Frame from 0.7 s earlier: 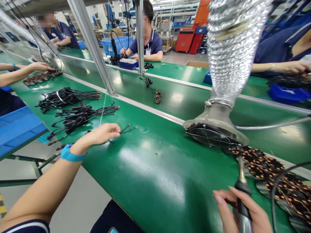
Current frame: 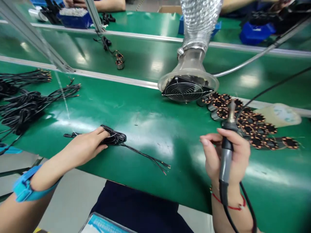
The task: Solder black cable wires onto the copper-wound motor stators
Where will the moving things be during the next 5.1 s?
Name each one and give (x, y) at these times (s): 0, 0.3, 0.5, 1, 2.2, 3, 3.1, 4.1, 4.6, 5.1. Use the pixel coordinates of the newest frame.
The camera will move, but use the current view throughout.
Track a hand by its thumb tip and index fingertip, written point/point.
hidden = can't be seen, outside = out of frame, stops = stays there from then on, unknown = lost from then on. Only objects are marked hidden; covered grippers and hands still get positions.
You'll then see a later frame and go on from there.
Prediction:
soldering iron: (227, 144) (237, 151) (244, 163) (246, 142) (189, 144) (180, 144) (180, 145) (182, 141) (182, 141) (180, 145)
copper-wound motor stator: hidden hidden hidden (238, 128) (177, 140) (172, 143) stops
left hand: (107, 142)/(109, 138) (107, 148)/(111, 142) (125, 152)/(129, 145) (147, 154)/(143, 157) (165, 136)/(165, 140) (168, 143)/(165, 145) (167, 141)/(164, 143) (167, 139)/(164, 144) (166, 133)/(164, 137) (169, 132)/(166, 135)
right hand: (202, 140)/(215, 130) (208, 145)/(226, 134) (217, 153)/(229, 142) (237, 140)/(232, 128) (174, 145)/(178, 132) (166, 147)/(169, 134) (166, 147)/(170, 134) (168, 142)/(175, 130) (169, 144)/(173, 130) (168, 146)/(170, 132)

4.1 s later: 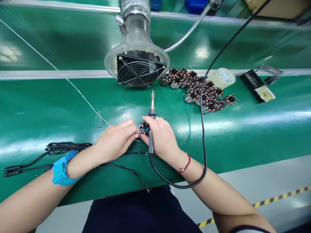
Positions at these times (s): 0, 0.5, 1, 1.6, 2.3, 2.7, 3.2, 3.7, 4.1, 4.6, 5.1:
soldering iron: (152, 127) (152, 127) (151, 132) (155, 129) (153, 132) (165, 128) (166, 133) (164, 134) (163, 138) (180, 153) (180, 153)
black bundled cable: (68, 149) (68, 149) (68, 149) (68, 149) (68, 149) (70, 149) (70, 146) (72, 148) (73, 147) (74, 145) (75, 144)
copper-wound motor stator: (144, 130) (145, 130) (143, 131) (147, 129) (146, 131) (152, 126) (149, 125) stops
left hand: (135, 132)/(135, 138) (132, 126)/(133, 130) (136, 124)/(134, 127) (137, 135)/(137, 137) (134, 125)/(136, 127) (136, 148)/(134, 150) (138, 138)/(135, 140) (141, 135)/(136, 148) (143, 133)/(138, 139) (139, 124)/(136, 129) (138, 123)/(136, 128)
right hand: (139, 133)/(142, 118) (140, 135)/(140, 119) (140, 137)/(138, 122) (142, 133)/(144, 117) (145, 134)/(141, 122) (160, 131)/(151, 117) (148, 134)/(152, 115) (145, 138)/(152, 117) (148, 135)/(151, 119) (162, 146)/(163, 135) (162, 146)/(162, 136)

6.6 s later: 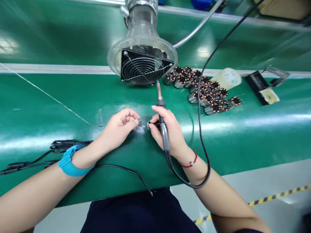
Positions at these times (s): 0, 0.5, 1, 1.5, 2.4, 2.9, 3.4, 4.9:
soldering iron: (163, 123) (158, 125) (164, 125) (156, 126) (187, 162) (189, 162) (189, 160) (158, 127)
black bundled cable: (69, 146) (70, 146) (70, 146) (72, 146) (77, 145) (78, 145) (78, 144) (73, 145)
left hand: (139, 121)/(139, 122) (139, 124)/(139, 125) (136, 126)/(138, 129) (135, 125)/(137, 127) (136, 127)/(138, 129) (136, 127)/(138, 129) (136, 126)/(138, 128) (138, 123)/(141, 124)
right hand: (152, 124)/(148, 108) (147, 127)/(145, 111) (152, 128)/(150, 109) (149, 124)/(143, 108) (163, 153)/(168, 143) (165, 153)/(169, 142) (165, 151)/(169, 140) (148, 126)/(145, 112)

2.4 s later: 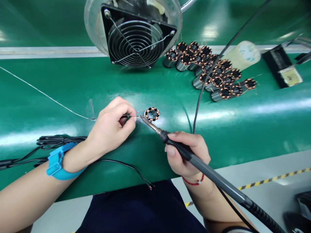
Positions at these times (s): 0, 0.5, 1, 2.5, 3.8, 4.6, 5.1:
soldering iron: (192, 158) (195, 159) (195, 157) (157, 118) (154, 113) (198, 150) (198, 152)
copper-wound motor stator: (152, 115) (152, 115) (152, 115) (147, 111) (143, 108) (146, 107) (146, 107)
left hand: (132, 118)/(134, 121) (132, 118)/(134, 121) (132, 117)/(134, 120) (134, 114)/(137, 115) (130, 113)/(133, 115) (135, 117)/(137, 119) (134, 116)/(137, 118)
right hand: (164, 147)/(169, 136) (166, 147)/(171, 135) (166, 145)/(170, 133) (145, 117)/(140, 99) (143, 109)/(137, 91) (168, 138)/(171, 125) (168, 141)/(169, 131)

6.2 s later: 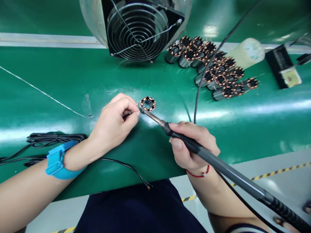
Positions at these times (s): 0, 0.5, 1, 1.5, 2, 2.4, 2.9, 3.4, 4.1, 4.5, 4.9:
soldering iron: (204, 154) (203, 152) (178, 123) (158, 112) (149, 110) (152, 115) (154, 111) (156, 113) (179, 100) (167, 113) (161, 116)
black bundled cable: (55, 140) (57, 139) (56, 139) (55, 140) (39, 144) (29, 151) (35, 144) (35, 141) (44, 140) stops
copper-wound motor stator: (147, 104) (147, 104) (148, 104) (146, 104) (143, 106) (143, 110) (145, 111) (150, 111) (127, 83) stops
left hand: (134, 113)/(137, 115) (135, 113)/(138, 115) (135, 113)/(138, 115) (134, 113)/(138, 115) (132, 110)/(130, 114) (136, 111)/(132, 112) (137, 113)/(132, 116) (136, 109)/(137, 117) (91, 69)/(101, 74) (139, 110)/(134, 108) (134, 116)/(133, 121)
right hand: (170, 140)/(170, 127) (173, 138)/(171, 123) (157, 111)/(149, 96) (148, 110)/(141, 94) (144, 114)/(137, 92) (144, 118)/(137, 97) (142, 117)/(137, 93) (145, 113)/(139, 96) (164, 101)/(164, 81) (148, 121)/(150, 99) (157, 117)/(148, 112)

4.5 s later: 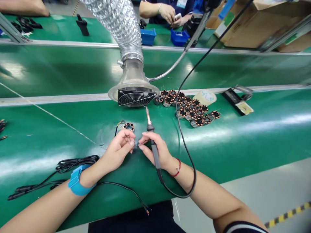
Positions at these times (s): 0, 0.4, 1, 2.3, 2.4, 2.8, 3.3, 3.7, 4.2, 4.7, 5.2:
soldering iron: (153, 142) (152, 144) (212, 113) (164, 98) (164, 96) (164, 95) (188, 122) (173, 149) (150, 145) (150, 144) (149, 143)
copper-wound motor stator: hidden hidden hidden hidden hidden hidden (181, 115) (168, 146) (143, 147) stops
left hand: (136, 141)/(134, 139) (134, 144)/(133, 148) (133, 141)/(132, 143) (134, 141)/(133, 144) (134, 141)/(133, 144) (133, 140)/(132, 144) (133, 143)/(133, 146) (135, 144)/(134, 146) (136, 151)/(134, 156) (136, 139)/(134, 141) (131, 144)/(129, 147)
right hand: (142, 147)/(142, 135) (149, 144)/(143, 141) (203, 111)/(214, 105) (156, 101)/(159, 92) (156, 97)/(160, 91) (159, 96)/(162, 92) (180, 120)/(177, 112) (169, 150)/(164, 145) (149, 151)/(140, 142) (141, 150)/(140, 140) (141, 150)/(140, 140)

